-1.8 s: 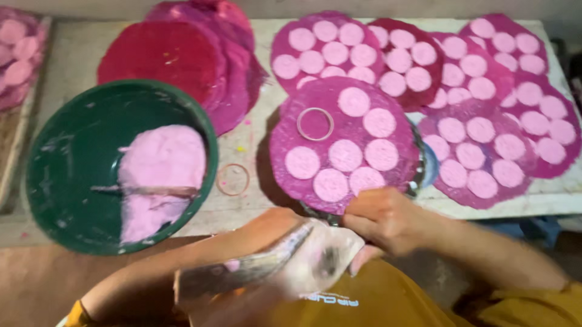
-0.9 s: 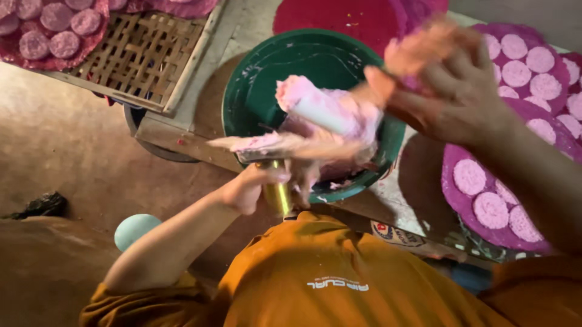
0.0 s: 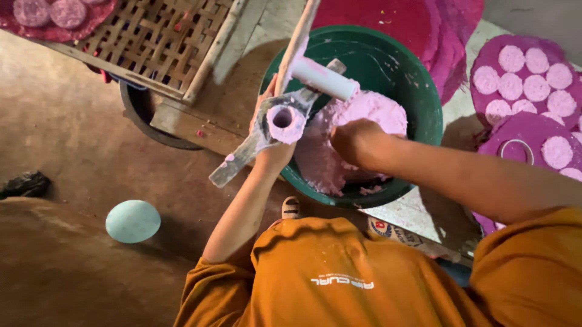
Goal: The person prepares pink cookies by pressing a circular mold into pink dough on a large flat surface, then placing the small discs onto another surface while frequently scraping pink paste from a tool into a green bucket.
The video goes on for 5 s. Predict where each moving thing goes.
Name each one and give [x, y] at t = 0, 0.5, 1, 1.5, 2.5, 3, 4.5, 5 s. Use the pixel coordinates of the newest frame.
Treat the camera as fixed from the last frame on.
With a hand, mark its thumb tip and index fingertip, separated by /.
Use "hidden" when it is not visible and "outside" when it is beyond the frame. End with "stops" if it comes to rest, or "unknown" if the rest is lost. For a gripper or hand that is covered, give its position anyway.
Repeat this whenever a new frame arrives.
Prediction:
hand-lever dough press with brass barrel: [282, 114] [303, 111] [342, 142] [351, 139] [348, 120] [333, 101] [449, 248] [544, 272]
flat spatula with wooden handle: [371, 142] [402, 182] [445, 165] [452, 179] [505, 159] [374, 113] [283, 181] [283, 181]
left hand: [300, 110]/[281, 80] [316, 110]/[293, 72] [362, 155]/[371, 132] [365, 151]/[379, 107] [358, 141]/[359, 83] [347, 102]/[338, 67] [423, 258]/[439, 229] [524, 290]/[543, 272]
right hand: [346, 149]/[346, 145] [420, 191]/[401, 180] [398, 170]/[393, 160] [400, 171]/[399, 157] [450, 164]/[431, 142] [408, 158]/[405, 117] [531, 300]/[538, 276] outside/[578, 265]

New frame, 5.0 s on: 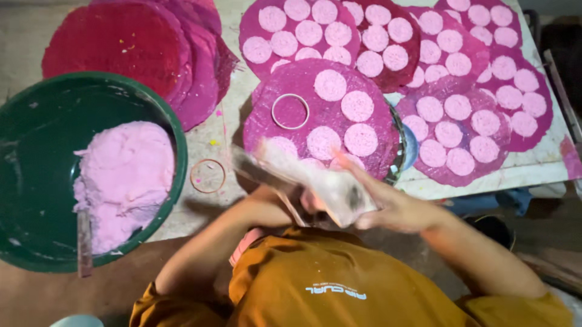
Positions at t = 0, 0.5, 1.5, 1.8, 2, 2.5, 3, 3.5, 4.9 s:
hand-lever dough press with brass barrel: [314, 189] [444, 138] [416, 131] [320, 132] [323, 106] [298, 103] [298, 90] [305, 88] [386, 103]
white ring mold: [290, 111] [290, 111] [298, 122] [294, 119] [294, 119] [294, 119] [294, 119] [294, 119] [278, 150]
left hand: [316, 213]/[328, 185] [260, 114]/[258, 102] [289, 110]/[279, 107] [253, 65]/[297, 50] [258, 58]/[270, 54] [232, 68]/[243, 68] [233, 50]/[247, 50] [238, 55]/[256, 54] [290, 172]/[263, 123]
right hand: [354, 215]/[335, 165] [428, 205]/[401, 168] [391, 183]/[380, 163] [372, 145]/[338, 174] [364, 110]/[355, 153] [329, 107]/[343, 147] [327, 103]/[341, 125] [333, 100]/[348, 129] [414, 151]/[382, 125]

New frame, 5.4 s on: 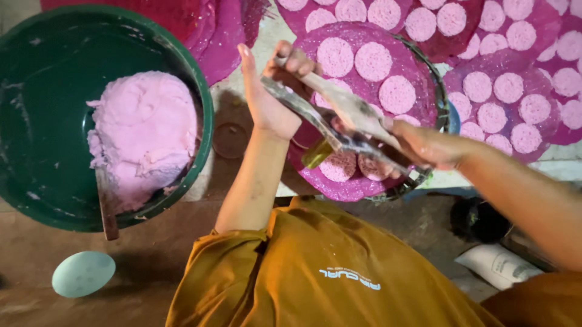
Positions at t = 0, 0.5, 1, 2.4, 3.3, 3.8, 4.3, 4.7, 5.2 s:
hand-lever dough press with brass barrel: [344, 125] [312, 113] [307, 98] [369, 84] [457, 122] [461, 125] [455, 121] stops
white ring mold: [307, 134] [307, 134] [307, 134] [314, 133] [319, 137] [317, 138] stops
left hand: [232, 48]/[280, 55] [215, 73]/[243, 80] [210, 50]/[237, 67] [302, 128]/[313, 107] [316, 143]/[322, 116] [312, 139]/[318, 124] [312, 149]/[326, 135] [306, 148]/[318, 124] [316, 162]/[302, 107]
right hand: [385, 121]/[381, 155] [351, 113]/[371, 142] [339, 111]/[346, 119] [401, 115]/[382, 126] [463, 180]/[422, 173] [464, 184]/[422, 173] [460, 181]/[421, 170] stops

